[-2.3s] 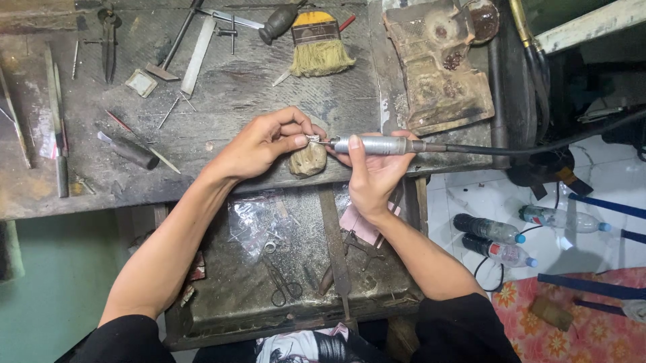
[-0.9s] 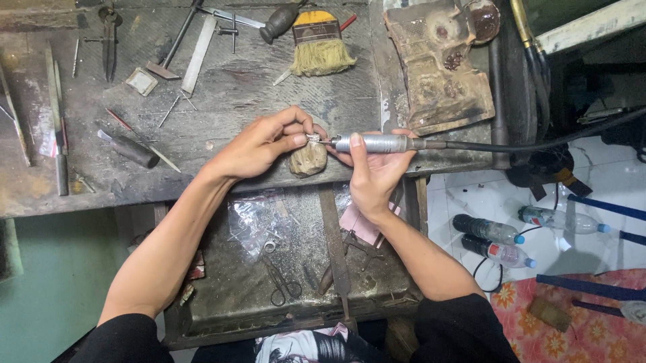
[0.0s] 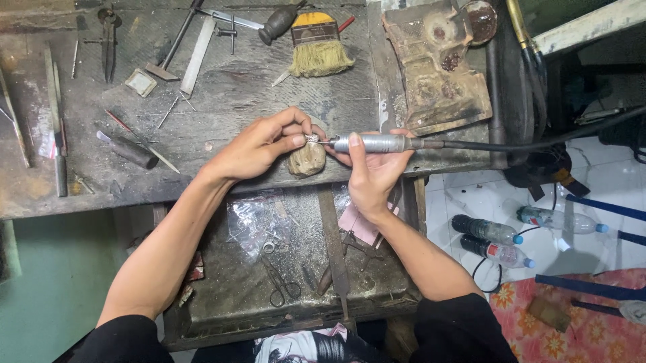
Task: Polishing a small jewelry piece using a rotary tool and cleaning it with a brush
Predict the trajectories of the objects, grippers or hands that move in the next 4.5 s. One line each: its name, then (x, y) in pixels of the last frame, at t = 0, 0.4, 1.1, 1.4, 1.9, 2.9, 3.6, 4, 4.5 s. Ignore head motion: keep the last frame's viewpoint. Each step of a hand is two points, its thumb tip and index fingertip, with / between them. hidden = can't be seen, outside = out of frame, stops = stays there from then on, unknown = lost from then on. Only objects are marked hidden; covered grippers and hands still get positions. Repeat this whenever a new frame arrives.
left hand: (305, 139)/(317, 136) (305, 138)/(317, 135) (305, 138)/(317, 134) (305, 137)/(317, 133) (308, 138)/(319, 134) (305, 137)/(317, 134) (303, 141)/(308, 112) (304, 138)/(308, 119) (312, 148)/(299, 139)
right hand: (353, 133)/(389, 127) (358, 133)/(393, 129) (355, 133)/(391, 128) (354, 133)/(391, 129) (354, 133)/(391, 128) (356, 133)/(391, 128) (367, 135)/(397, 128) (365, 134)/(395, 125) (360, 136)/(391, 127)

